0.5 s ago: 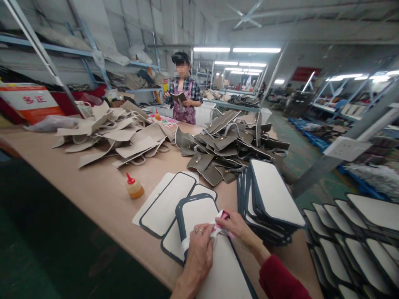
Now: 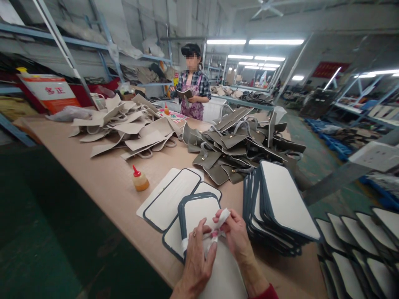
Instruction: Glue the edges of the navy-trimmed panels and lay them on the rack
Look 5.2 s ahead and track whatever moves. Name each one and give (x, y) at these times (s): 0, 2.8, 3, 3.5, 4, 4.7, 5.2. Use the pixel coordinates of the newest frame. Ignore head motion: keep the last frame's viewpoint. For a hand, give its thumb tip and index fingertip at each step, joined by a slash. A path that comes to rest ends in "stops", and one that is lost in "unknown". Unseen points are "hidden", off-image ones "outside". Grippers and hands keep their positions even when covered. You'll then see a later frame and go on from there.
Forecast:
bundle of navy-trimmed white panels: (209, 245) (222, 257) (220, 254) (229, 266) (236, 256) (239, 251) (238, 252)
pink and white cloth tie: (216, 232) (263, 238) stops
left hand: (212, 243)/(205, 220) (199, 271)/(197, 268) (197, 264)/(194, 255) (196, 258)/(195, 241) (252, 275)/(260, 250) (252, 276)/(264, 255) (252, 277)/(262, 255)

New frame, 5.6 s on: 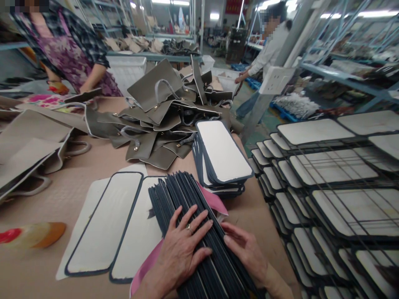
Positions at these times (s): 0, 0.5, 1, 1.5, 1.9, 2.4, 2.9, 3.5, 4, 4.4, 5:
bundle of navy-trimmed white panels: (192, 237) (191, 237) (189, 236) (189, 236) (189, 236) (190, 236) (190, 235) (189, 236) (188, 237) (186, 238) (183, 241)
left hand: (209, 248)/(214, 223) (217, 253)/(216, 222) (214, 253)/(215, 222) (215, 252)/(215, 222) (215, 250)/(215, 222) (212, 246)/(212, 223) (210, 244)/(210, 226) (207, 242)/(210, 226) (206, 243)/(208, 228) (203, 245)/(207, 230) (201, 246)/(205, 231)
right hand: (225, 237)/(218, 225) (222, 236)/(219, 220) (223, 235)/(221, 220) (224, 236)/(219, 228) (226, 237)/(218, 232) (222, 244)/(217, 236) (226, 242)/(218, 239) (223, 246)/(218, 241) (222, 247)/(217, 243) (222, 247)/(217, 242) (214, 261)/(213, 247)

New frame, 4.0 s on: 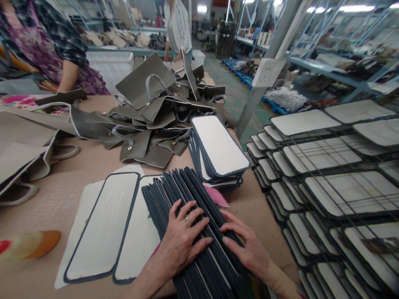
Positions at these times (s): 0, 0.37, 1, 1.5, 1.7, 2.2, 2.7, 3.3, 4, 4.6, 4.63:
bundle of navy-trimmed white panels: (191, 231) (189, 232) (187, 235) (188, 234) (188, 235) (187, 238) stops
left hand: (210, 235)/(211, 221) (207, 237)/(210, 222) (205, 239)/(208, 224) (205, 239)/(207, 226) (204, 240)/(206, 228) (203, 239)/(207, 227) (204, 239)/(207, 228) (202, 242)/(205, 231) (202, 241)/(205, 231) (200, 241)/(203, 233) (200, 241)/(202, 235)
right hand: (225, 237)/(220, 234) (225, 237)/(220, 233) (218, 252)/(217, 238) (222, 252)/(218, 238) (223, 251)/(218, 238) (223, 248)/(219, 248) (220, 254)/(218, 247) (224, 250)/(217, 249) (220, 259)/(217, 253) stops

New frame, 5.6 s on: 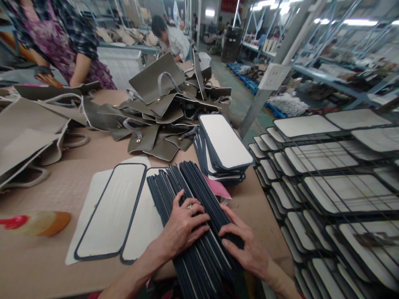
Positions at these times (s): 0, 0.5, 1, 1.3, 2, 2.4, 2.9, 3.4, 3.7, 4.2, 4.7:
left hand: (209, 224)/(211, 221) (208, 225)/(211, 221) (208, 228)/(209, 227) (207, 230)/(210, 228) (206, 232)/(212, 229) (206, 236)/(208, 234) (207, 237)/(208, 236) (207, 237)/(210, 234) (206, 237)/(210, 234) (207, 241)/(208, 238) (205, 239)/(209, 237)
right hand: (225, 241)/(219, 239) (222, 248)/(220, 240) (226, 246)/(220, 239) (227, 244)/(220, 242) (222, 247)/(220, 243) (224, 247)/(219, 243) (225, 247)/(220, 243) (228, 243)/(213, 237) (224, 248)/(216, 245) (225, 247)/(218, 243) (228, 246)/(217, 249)

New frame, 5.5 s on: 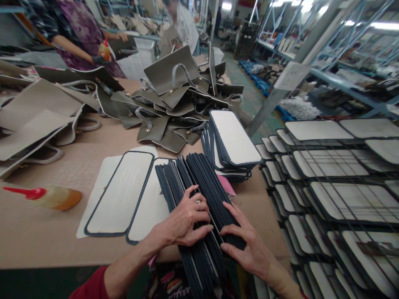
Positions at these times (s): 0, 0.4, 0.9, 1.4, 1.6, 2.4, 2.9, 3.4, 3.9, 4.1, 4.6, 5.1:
left hand: (212, 228)/(210, 228) (213, 227)/(215, 226) (213, 227)/(215, 226) (213, 227)/(215, 226) (213, 227)/(215, 226) (206, 217)/(216, 216) (208, 216)/(218, 214) (208, 216)/(218, 216) (204, 228)/(212, 233) (200, 229)/(210, 237) (202, 228)/(208, 238) (198, 230)/(210, 240)
right hand: (224, 243)/(220, 238) (227, 243)/(222, 234) (223, 245)/(221, 233) (224, 245)/(221, 233) (219, 251)/(220, 233) (223, 248)/(214, 244) (222, 256)/(216, 244) (227, 252)/(215, 243) (227, 250)/(221, 234) (227, 251)/(221, 231) (228, 249)/(222, 232) (229, 254)/(224, 241)

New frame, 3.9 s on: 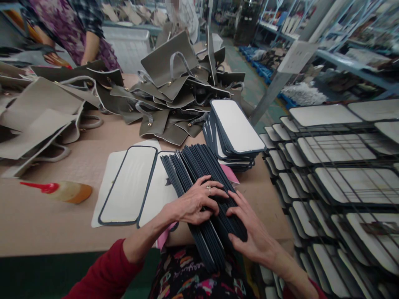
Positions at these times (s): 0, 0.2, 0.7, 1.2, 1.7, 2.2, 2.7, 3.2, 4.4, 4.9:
bundle of navy-trimmed white panels: (205, 200) (205, 199) (207, 198) (205, 196) (208, 195) stops
right hand: (233, 233)/(226, 218) (233, 233)/(227, 216) (234, 232)/(228, 216) (235, 235)/(230, 224) (230, 244)/(227, 238) (236, 243)/(229, 236) (236, 249)/(223, 243) (233, 247)/(224, 243) (227, 250)/(220, 248) (228, 252)/(215, 246)

